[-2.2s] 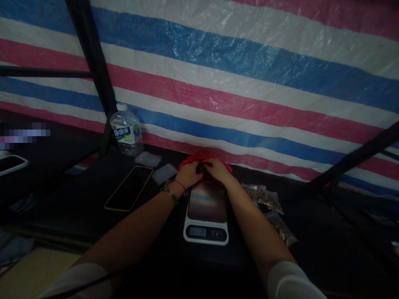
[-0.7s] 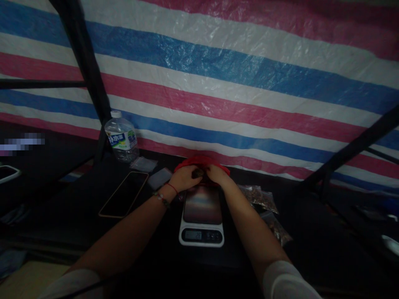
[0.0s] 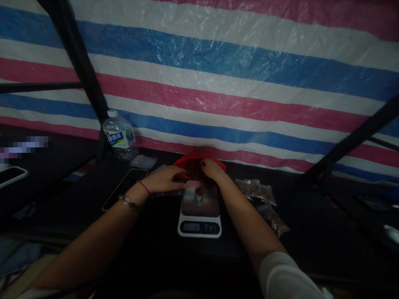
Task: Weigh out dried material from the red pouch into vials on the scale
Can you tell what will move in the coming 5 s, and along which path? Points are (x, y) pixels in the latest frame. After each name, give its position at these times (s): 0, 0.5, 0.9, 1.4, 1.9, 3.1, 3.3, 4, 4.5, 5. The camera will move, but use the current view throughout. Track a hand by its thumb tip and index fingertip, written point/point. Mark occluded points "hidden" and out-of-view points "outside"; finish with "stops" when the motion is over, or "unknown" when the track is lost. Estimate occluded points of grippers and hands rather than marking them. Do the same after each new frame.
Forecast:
small clear plastic cup: (199, 194) (199, 194) (199, 194) (199, 194) (200, 192) (197, 184) stops
small clear zip bag: (178, 188) (177, 185) (178, 178) (179, 170) stops
left hand: (187, 190)/(191, 178) (178, 193)/(183, 182) unknown
right hand: (202, 166)/(198, 166) (200, 170)/(197, 171) (202, 162)/(198, 160) (205, 162)/(198, 163) (208, 202)/(195, 187) (203, 183)/(196, 182) (203, 181)/(196, 181) (203, 177)/(198, 173) (212, 185)/(202, 177) (220, 183)/(216, 183)

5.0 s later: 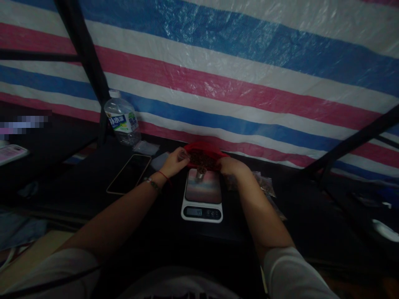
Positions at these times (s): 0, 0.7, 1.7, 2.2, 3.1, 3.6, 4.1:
small clear plastic cup: (200, 174) (200, 174) (200, 174) (200, 174) (200, 174) (204, 162) (200, 159)
small clear zip bag: (183, 156) (184, 159) (183, 158) (184, 158) (185, 158) (187, 161) (189, 163)
left hand: (189, 159)/(188, 156) (190, 164)/(190, 158) (189, 162)/(189, 157) (189, 162)/(189, 157) (190, 163)/(190, 158) (192, 166)/(192, 160) (197, 169)/(195, 162)
right hand: (223, 172)/(218, 173) (213, 162)/(207, 164) (203, 166)/(199, 168) (205, 164)/(199, 166) (213, 178)/(200, 167) (204, 170)/(200, 162) (199, 165)/(196, 157)

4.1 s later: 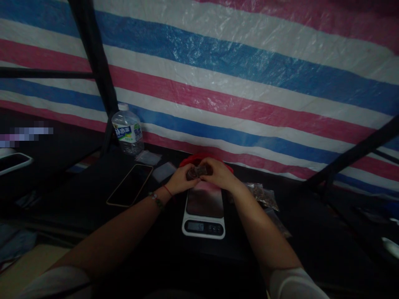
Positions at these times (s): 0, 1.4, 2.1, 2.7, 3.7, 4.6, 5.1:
small clear plastic cup: (203, 170) (202, 192) stops
small clear zip bag: (191, 174) (193, 169) (197, 173) (199, 170) (196, 174) (201, 173) (280, 198)
left hand: (199, 180)/(197, 173) (199, 177)/(195, 159) (196, 168)/(196, 165) (194, 165)/(192, 166) (195, 168)/(196, 168) (195, 166)/(196, 167) (173, 147)/(173, 151)
right hand: (201, 176)/(198, 168) (200, 171)/(197, 173) (202, 168)/(200, 168) (205, 166)/(205, 167) (199, 169)/(198, 170) (203, 166)/(200, 167) (285, 187)/(283, 188)

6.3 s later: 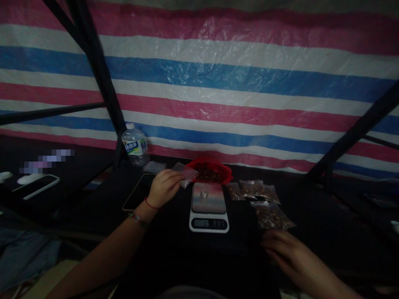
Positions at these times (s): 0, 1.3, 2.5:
small clear zip bag: (186, 174) (193, 162) (189, 165)
left hand: (180, 180)/(184, 178) (196, 175)/(198, 171) (193, 171)/(194, 175)
right hand: (266, 247)/(255, 243) (198, 166)/(198, 168) (196, 171)/(195, 174)

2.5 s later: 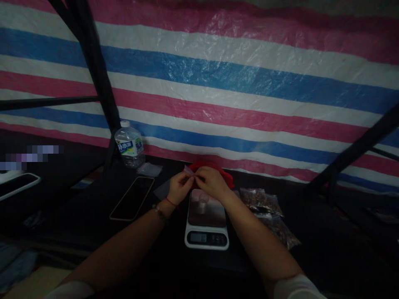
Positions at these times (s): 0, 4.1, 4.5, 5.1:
small clear plastic cup: (203, 204) (204, 196) (200, 174) (198, 177)
small clear zip bag: (189, 173) (183, 204) stops
left hand: (192, 177)/(193, 181) (204, 201)/(203, 194) (200, 178)/(199, 174) (202, 180)/(200, 175)

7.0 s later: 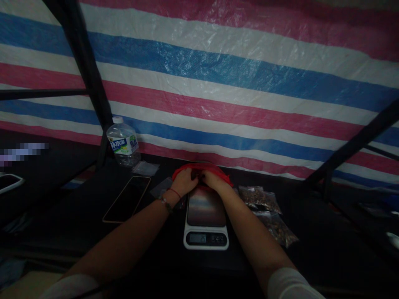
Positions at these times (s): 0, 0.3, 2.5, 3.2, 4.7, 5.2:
right hand: (202, 178)/(198, 179) (200, 172)/(195, 171) (205, 171)/(198, 170) (201, 171)/(195, 170) (201, 172)/(194, 170) (204, 180)/(200, 180)

